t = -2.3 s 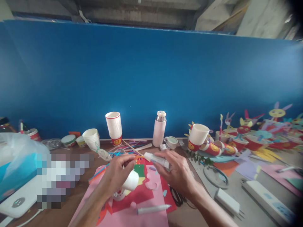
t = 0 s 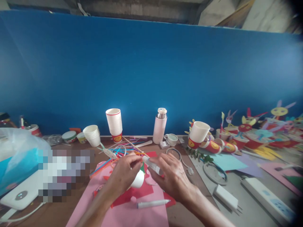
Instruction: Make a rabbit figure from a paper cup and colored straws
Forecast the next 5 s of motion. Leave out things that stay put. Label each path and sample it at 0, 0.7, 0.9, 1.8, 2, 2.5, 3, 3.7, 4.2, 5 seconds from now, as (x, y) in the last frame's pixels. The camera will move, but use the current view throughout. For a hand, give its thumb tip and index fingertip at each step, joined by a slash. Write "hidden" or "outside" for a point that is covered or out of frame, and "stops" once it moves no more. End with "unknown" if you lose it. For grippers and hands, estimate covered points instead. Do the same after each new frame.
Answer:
paper cup rabbit figure with straws: (138, 179) (137, 181) (134, 178) (129, 177) stops
white glue tube: (151, 165) (156, 161) (158, 151) (163, 155) (163, 157) (174, 154) (169, 153) stops
small pink paper circle: (148, 172) (148, 172) (148, 172) (148, 172) (148, 172) (148, 172) (148, 172) (148, 172) (147, 172) (147, 165)
left hand: (141, 161)/(145, 166) (142, 163)/(146, 168) (138, 161)/(143, 161) (132, 158)/(136, 160) (133, 159)/(136, 160) (133, 158)/(136, 158) (132, 157)/(135, 157) (132, 159)/(136, 158) stops
right hand: (153, 166)/(150, 162) (154, 162)/(153, 158) (162, 154)/(159, 150) (167, 156)/(166, 154) (167, 158)/(166, 156) (179, 156)/(177, 154) (174, 155)/(170, 152) (152, 167)/(151, 170) (151, 172)/(151, 173) (152, 163)/(151, 169)

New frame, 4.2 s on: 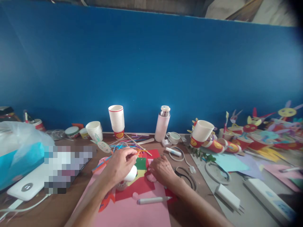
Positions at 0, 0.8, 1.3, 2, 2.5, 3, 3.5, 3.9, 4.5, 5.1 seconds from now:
paper cup rabbit figure with straws: (132, 174) (132, 174) (138, 180) (140, 182) (141, 183) (142, 183) (141, 183) (141, 182) (141, 181) (137, 176)
small pink paper circle: (150, 169) (150, 162) (149, 160) (150, 160) (149, 161) (148, 162) (148, 162) (147, 163) (147, 161) (144, 155)
left hand: (135, 155)/(139, 155) (136, 155)/(140, 156) (145, 160)/(148, 161) (146, 162)/(152, 164) (146, 164)/(150, 169) (146, 164)/(150, 170) (146, 163)/(151, 169) (144, 165)/(147, 170) (143, 164)/(146, 170) (140, 159)/(143, 163)
right hand: (153, 169)/(153, 170) (154, 160)/(153, 166) (154, 160)/(150, 162) (153, 159)/(153, 167) (152, 160)/(151, 164) (152, 161)/(150, 166) (151, 159)/(149, 166) (150, 161)/(150, 167) (149, 160)/(148, 163) (139, 186)/(139, 165)

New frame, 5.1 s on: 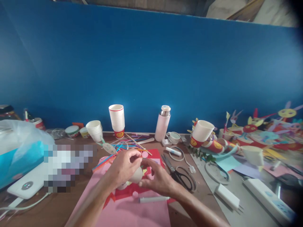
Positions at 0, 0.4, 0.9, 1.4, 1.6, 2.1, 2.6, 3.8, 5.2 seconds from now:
paper cup rabbit figure with straws: (137, 175) (140, 176) (141, 161) (151, 148) (149, 151) (139, 162) (136, 164) (135, 166) (124, 163)
small pink paper circle: (145, 154) (149, 156) (159, 145) (172, 137) (169, 139) (159, 145) (156, 148) (158, 152) (146, 148)
left hand: (140, 158)/(143, 162) (144, 159)/(148, 161) (136, 149)/(139, 146) (121, 138)/(122, 138) (128, 144)/(129, 142) (121, 156)/(124, 156) (123, 158)/(127, 155) (119, 157)/(120, 156) (106, 155)/(106, 153)
right hand: (139, 185)/(140, 164) (135, 184)/(136, 167) (143, 171)/(142, 159) (156, 157)/(152, 147) (153, 160)/(149, 150) (144, 172)/(141, 161) (141, 174)/(139, 164) (139, 178)/(140, 166) (138, 191)/(131, 194)

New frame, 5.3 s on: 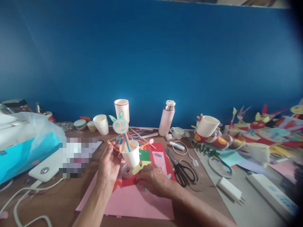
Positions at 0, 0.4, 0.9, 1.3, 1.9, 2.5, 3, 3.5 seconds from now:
paper cup rabbit figure with straws: (130, 154) (131, 154) (131, 156) (133, 157) (135, 160) (138, 162) (139, 164) (139, 168)
white glue tube: (177, 146) (177, 146) (177, 146) (176, 145) (177, 141) (170, 136) (149, 143) (133, 148)
small pink paper circle: (151, 141) (151, 141) (150, 143) (154, 146) (155, 149) (157, 153) hidden hidden
left hand: (113, 145)/(114, 143) (115, 146)/(115, 144) (116, 146)/(115, 143) (119, 146)/(118, 143) (122, 147)/(122, 144) (125, 148)/(125, 147) (127, 149)/(127, 146) (128, 150)/(128, 144)
right hand: (143, 181)/(137, 183) (143, 183)/(139, 187) (164, 156)/(160, 161) (181, 142)/(179, 142) (181, 144)/(179, 141) (173, 138)/(172, 135) (151, 146)/(149, 141) (133, 151)/(132, 147)

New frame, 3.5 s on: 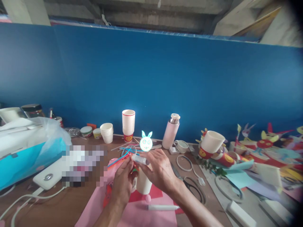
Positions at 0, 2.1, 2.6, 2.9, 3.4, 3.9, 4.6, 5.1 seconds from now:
paper cup rabbit figure with straws: (144, 182) (143, 184) (142, 182) (143, 180) (144, 177) stops
white glue tube: (140, 160) (135, 159) (136, 159) (135, 158) (162, 147) (181, 156) (179, 159) (181, 159)
right hand: (140, 163)/(140, 158) (136, 160)/(136, 160) (138, 160)/(138, 160) (136, 159)/(135, 157) (165, 151)/(165, 147) (183, 159)/(183, 157) (185, 161)/(183, 156) (189, 164)/(185, 159)

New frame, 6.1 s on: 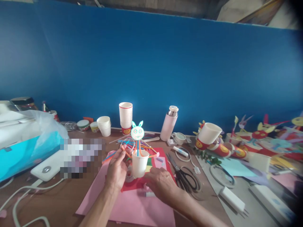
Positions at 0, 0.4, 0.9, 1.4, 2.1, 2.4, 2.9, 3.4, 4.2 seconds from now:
paper cup rabbit figure with straws: (140, 164) (140, 164) (141, 171) (138, 171) (136, 172) (135, 172) (134, 174) (140, 166) (141, 160)
small pink paper circle: (158, 154) (157, 154) hidden hidden hidden hidden (159, 154) (158, 152) (156, 148)
small pink paper circle: (146, 187) (139, 171) (131, 151) hidden hidden hidden hidden (123, 149) (121, 148)
right hand: (148, 183)/(147, 183) (150, 185)/(147, 188) (135, 148)/(135, 150) (131, 150)/(131, 152) (130, 151)/(129, 152) (128, 154)/(129, 154) (126, 156)/(128, 155) (136, 155)/(133, 153) (145, 163)/(140, 155)

